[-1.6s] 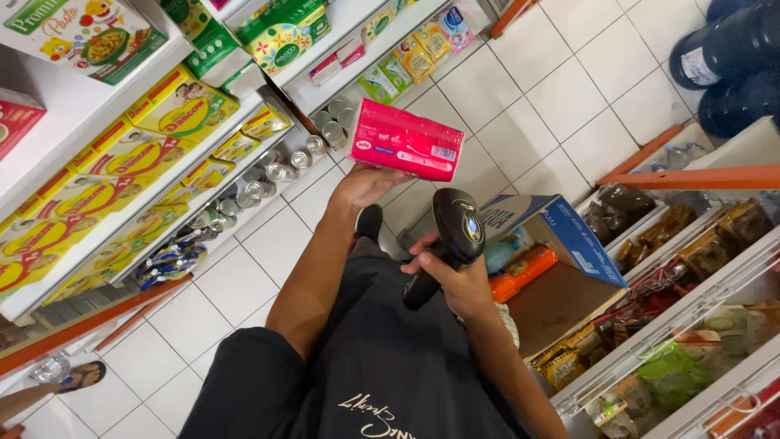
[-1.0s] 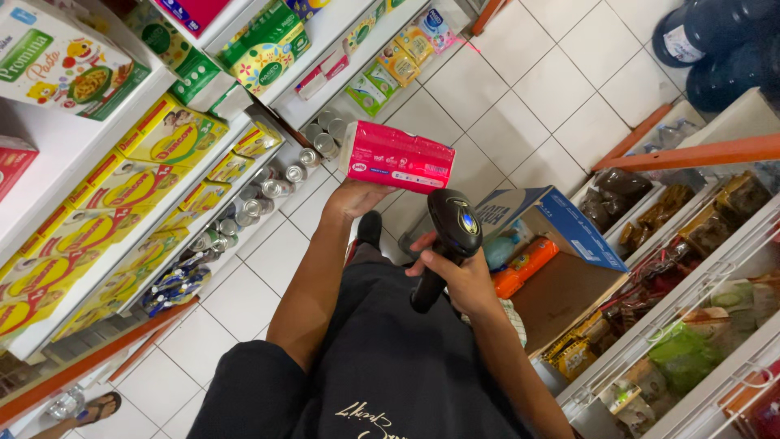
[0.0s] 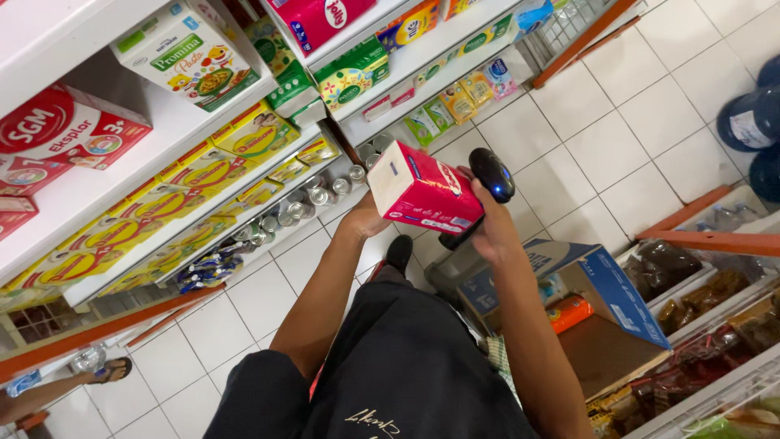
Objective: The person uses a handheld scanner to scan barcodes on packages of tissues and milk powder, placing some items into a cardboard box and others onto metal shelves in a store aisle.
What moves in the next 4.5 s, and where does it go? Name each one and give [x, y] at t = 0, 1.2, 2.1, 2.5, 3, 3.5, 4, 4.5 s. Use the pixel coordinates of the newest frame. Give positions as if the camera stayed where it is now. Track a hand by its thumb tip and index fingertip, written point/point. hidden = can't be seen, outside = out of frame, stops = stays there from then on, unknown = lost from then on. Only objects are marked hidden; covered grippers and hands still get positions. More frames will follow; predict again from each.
black handheld barcode scanner: [489, 180] [400, 43] outside outside outside [506, 163] [667, 344] [623, 320]
pink Jolly tissue pack: [425, 188] [344, 51] outside outside outside stops
left hand: [409, 189]/[416, 170] [299, 84]/[279, 64] [248, 4]/[236, 4] outside [287, 14]/outside [460, 150]/[467, 130] [582, 283]/[604, 275] [582, 316]/[599, 311]
right hand: [479, 182]/[463, 171] [366, 59]/[387, 44] outside outside [325, 6]/outside [485, 161]/[503, 156] [644, 321]/[652, 325] [609, 316]/[606, 320]

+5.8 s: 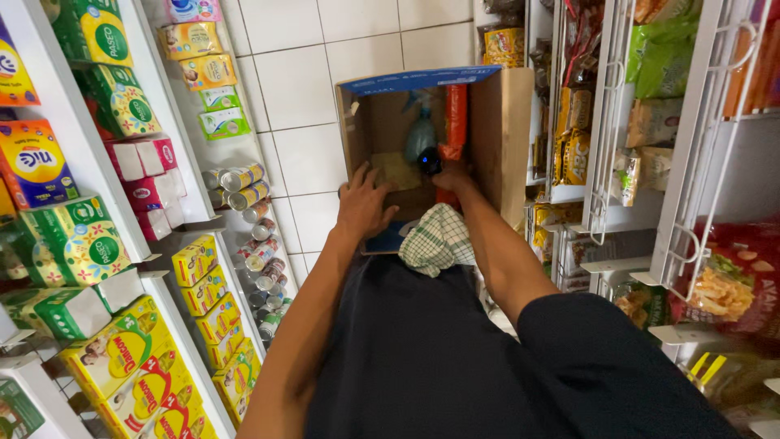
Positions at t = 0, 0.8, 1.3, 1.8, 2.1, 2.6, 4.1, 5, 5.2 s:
black handheld barcode scanner: [429, 161] [438, 139] [436, 141] [430, 145] [419, 149] [462, 127] [267, 355] [258, 339] [268, 330]
orange Nice tissue pack: [451, 159] [451, 159] [426, 181] [418, 186] [373, 195] [280, 252] hidden hidden hidden
left hand: [395, 210]/[394, 186] [394, 207]/[391, 180] [391, 207]/[387, 181] [390, 211]/[384, 188] [389, 209]/[385, 183] [413, 209]/[367, 155] [162, 349]/[198, 319] [155, 355]/[199, 308] [151, 355]/[197, 312]
right hand: [428, 176]/[439, 157] [432, 154]/[441, 141] [431, 157]/[443, 141] [429, 168]/[441, 148] [407, 172]/[419, 147] [431, 157]/[446, 137] [239, 383]/[241, 351] [223, 364]/[232, 336] [227, 356]/[240, 326]

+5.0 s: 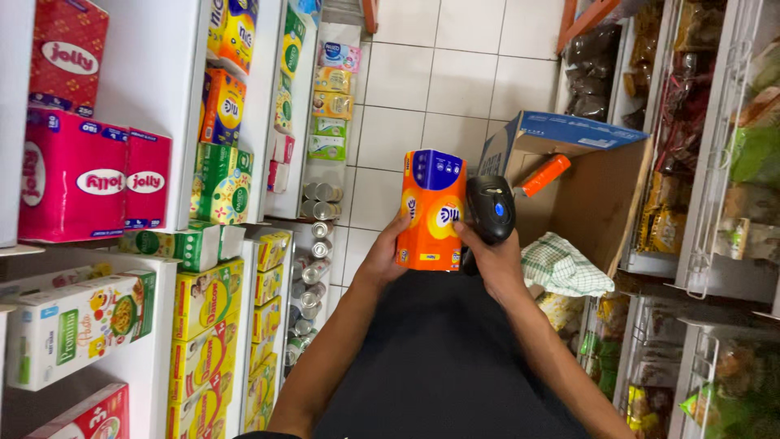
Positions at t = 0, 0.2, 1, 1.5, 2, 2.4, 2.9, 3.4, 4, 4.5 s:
black handheld barcode scanner: [490, 211] [500, 204] [551, 183] [551, 127] [531, 125] [511, 108] [547, 106] [580, 139] [550, 144] [551, 186]
orange Nice tissue pack: [431, 211] [443, 209] [464, 118] [510, 65] [484, 30] [508, 8] [536, 42] [560, 54] [560, 79] [553, 97]
green and white checkered cloth: [563, 266] [563, 266] [563, 266] [563, 266] [563, 266] [563, 266] [563, 266] [563, 266] [563, 266] [494, 177]
left hand: [407, 213]/[428, 196] [410, 208]/[434, 194] [430, 108]/[472, 127] [502, 58]/[523, 91] [479, 32]/[481, 27] outside/[507, 14] [520, 24]/[539, 36] [557, 74]/[566, 78] [561, 104]/[566, 97] [543, 109]/[548, 97]
right hand: [457, 226]/[463, 211] [463, 220]/[471, 204] [520, 186]/[520, 176] [513, 118]/[534, 109] [507, 112]/[514, 112] [481, 102]/[492, 98] [522, 80]/[539, 89] [559, 112]/[561, 120] [528, 124]/[528, 128] [535, 161]/[547, 177]

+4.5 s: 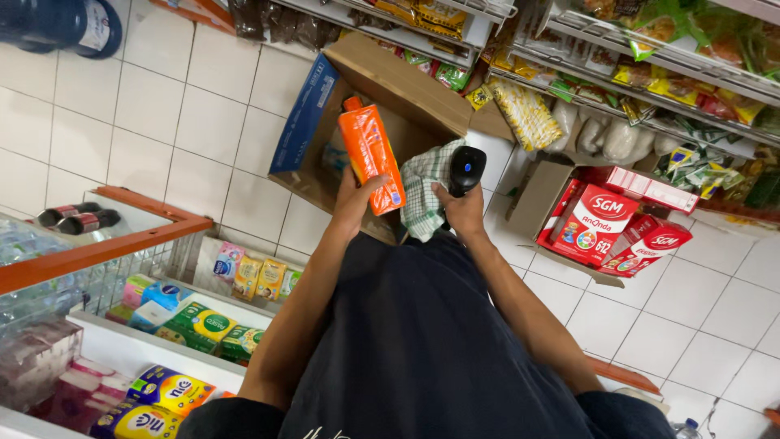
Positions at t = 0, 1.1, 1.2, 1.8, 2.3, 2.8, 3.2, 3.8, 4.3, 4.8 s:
black handheld barcode scanner: [464, 171] [501, 153] [464, 158] [471, 162] [462, 154] [439, 166] [483, 157] [467, 157] [490, 220] [472, 385]
orange Nice tissue pack: [372, 159] [411, 171] [407, 150] [390, 164] [389, 177] [381, 140] [361, 121] [381, 129] [416, 175] [446, 313]
green and white checkered cloth: [428, 187] [455, 184] [436, 177] [432, 193] [419, 203] [400, 205] [417, 167] [424, 152] [560, 230] [560, 230]
left hand: [384, 176]/[369, 158] [394, 176]/[411, 165] [389, 158]/[398, 136] [364, 161]/[384, 148] [363, 160]/[395, 165] [350, 140]/[384, 137] [342, 118]/[378, 120] [355, 127]/[379, 130] [412, 176]/[420, 163] [457, 315]/[477, 314]
right hand: [434, 184]/[453, 170] [455, 162]/[468, 154] [433, 171]/[450, 157] [431, 176]/[446, 159] [423, 166]/[434, 151] [417, 178]/[421, 161] [447, 169]/[459, 166] [446, 160]/[463, 153] [463, 211]/[481, 211] [465, 359]/[475, 362]

